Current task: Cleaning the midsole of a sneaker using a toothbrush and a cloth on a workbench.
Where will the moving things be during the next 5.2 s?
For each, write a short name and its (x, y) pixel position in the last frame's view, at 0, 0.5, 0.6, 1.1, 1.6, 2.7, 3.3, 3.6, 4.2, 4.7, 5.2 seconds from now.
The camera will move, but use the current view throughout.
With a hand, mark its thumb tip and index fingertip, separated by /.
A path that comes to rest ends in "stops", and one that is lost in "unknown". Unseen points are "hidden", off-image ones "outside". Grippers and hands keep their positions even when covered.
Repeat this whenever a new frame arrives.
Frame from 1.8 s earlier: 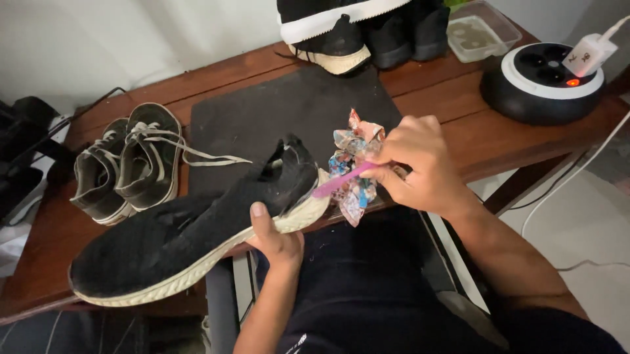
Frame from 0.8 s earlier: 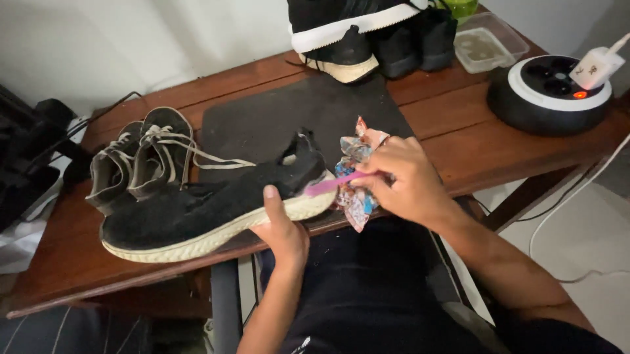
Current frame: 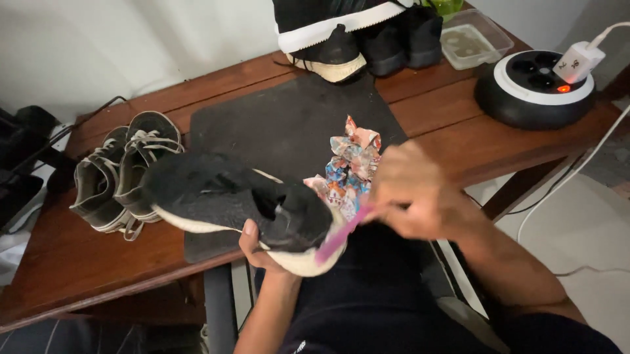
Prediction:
black sneaker with cream midsole: (246, 208) (293, 202) (296, 200) (301, 207) (301, 200) (285, 204) (274, 203) (267, 203) (263, 201) (264, 198) (263, 204)
pink toothbrush: (348, 228) (344, 219) (338, 229) (335, 233) (345, 199) (352, 226) (353, 224) (364, 207) (378, 202) (357, 217) (366, 215)
left hand: (249, 224)/(254, 190) (269, 209)/(281, 184) (272, 206)/(285, 183) (283, 211)/(297, 200) (309, 183)/(321, 179) (296, 186)/(316, 172) (289, 198)/(310, 172) (281, 207)/(300, 177) (274, 211)/(282, 175) (277, 209)/(285, 174) (275, 208)/(309, 183)
right hand: (361, 211)/(379, 210) (356, 212)/(369, 212) (348, 215)/(362, 212) (344, 213)/(359, 214) (354, 194)/(372, 192) (359, 211)/(376, 210) (360, 208)/(380, 206) (371, 194)/(392, 196) (385, 190)/(404, 201) (364, 199)/(386, 208) (367, 207)/(385, 207)

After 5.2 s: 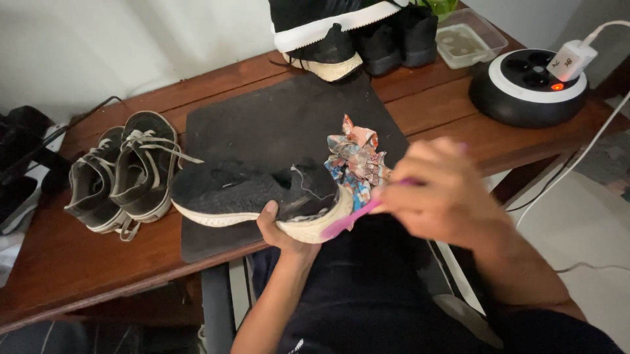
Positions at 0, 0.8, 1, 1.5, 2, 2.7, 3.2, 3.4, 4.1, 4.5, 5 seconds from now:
black sneaker with cream midsole: (261, 200) (265, 192) (267, 194) (269, 192) (269, 198) (271, 195) (280, 197) (286, 198) (290, 204) (294, 201) (244, 205)
pink toothbrush: (364, 209) (368, 183) (353, 202) (364, 174) (366, 183) (366, 169) (348, 184) (334, 217) (341, 177) (337, 191) (348, 196)
left hand: (273, 203)/(308, 178) (281, 201)/(296, 164) (280, 203)/(289, 165) (282, 200)/(303, 166) (266, 207)/(275, 177) (251, 222)/(259, 197) (242, 231)/(250, 204) (243, 227)/(250, 199) (240, 232)/(248, 203) (252, 216)/(260, 179) (250, 219)/(259, 180)
right hand: (366, 201)/(383, 202) (367, 184)/(388, 179) (354, 205)/(367, 195) (364, 186)/(373, 174) (363, 197)/(371, 185) (364, 189)/(376, 182) (360, 200)/(368, 194) (360, 209)/(367, 210) (357, 193)/(369, 186) (368, 204)/(365, 201) (364, 196)/(371, 203)

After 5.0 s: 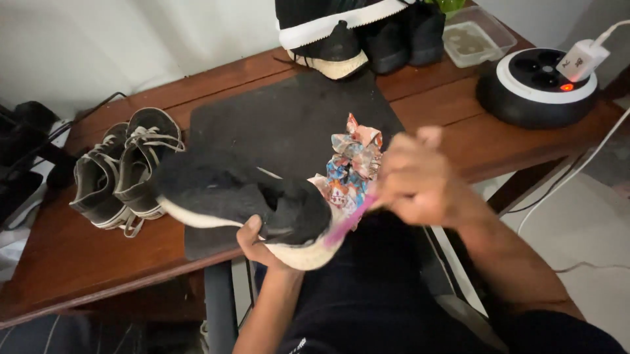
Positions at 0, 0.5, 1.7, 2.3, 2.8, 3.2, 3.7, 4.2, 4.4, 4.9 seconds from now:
black sneaker with cream midsole: (248, 208) (225, 212) (210, 216) (234, 199) (263, 197) (232, 200) (232, 199) (237, 200) (219, 198) (224, 190)
pink toothbrush: hidden hidden (333, 151) (282, 131) stops
colorful patterned cloth: (351, 167) (351, 167) (351, 167) (335, 182) (312, 218) (275, 207) (328, 206) (324, 210) (315, 211) (347, 191)
left hand: (254, 223)/(264, 183) (267, 209)/(279, 187) (225, 193)/(234, 170) (222, 201)/(247, 171) (247, 193)/(278, 168) (254, 195)/(293, 176) (237, 193)/(265, 166) (230, 198)/(260, 165) (247, 195)/(287, 178) (203, 186)/(237, 156)
right hand: (370, 203)/(376, 209) (361, 192)/(382, 195) (365, 142)/(363, 140) (335, 198)/(332, 142) (335, 202)/(301, 176) (276, 245)/(259, 232) (350, 221)/(325, 208) (362, 259)/(314, 233) (320, 271)/(280, 240) (361, 157)/(340, 159)

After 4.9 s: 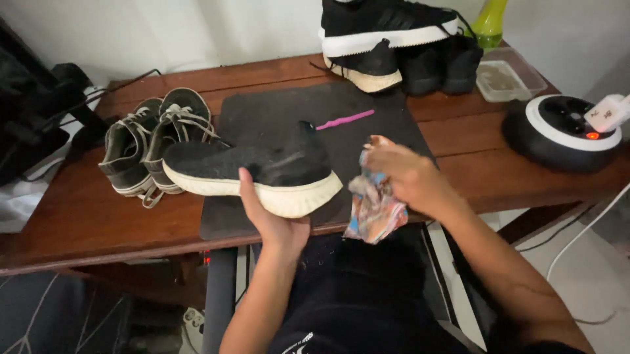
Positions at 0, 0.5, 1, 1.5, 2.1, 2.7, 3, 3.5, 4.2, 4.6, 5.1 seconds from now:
black sneaker with cream midsole: (254, 175) (267, 177) (284, 183) (284, 191) (326, 151) (297, 163) (313, 170) (330, 168) (326, 176) (327, 183) (287, 160)
colorful patterned cloth: (376, 195) (382, 195) (395, 192) stops
left hand: (238, 167)/(271, 145) (235, 177)/(279, 148) (246, 176)/(302, 168) (305, 190)/(321, 198) (295, 183)/(338, 200) (319, 182)/(294, 154) (337, 193)/(291, 156) (335, 210)/(307, 154) (314, 185)/(328, 171) (312, 175)/(302, 148) (266, 159)/(283, 140)
right hand: (387, 167)/(366, 166) (393, 188)/(378, 156) (334, 250)/(324, 154) (339, 239)/(334, 134) (393, 131)/(399, 130) (397, 173)/(378, 146) (382, 162)/(377, 133) (338, 155)/(330, 135) (351, 138)/(346, 137) (335, 171)/(326, 139) (338, 96)/(336, 85)

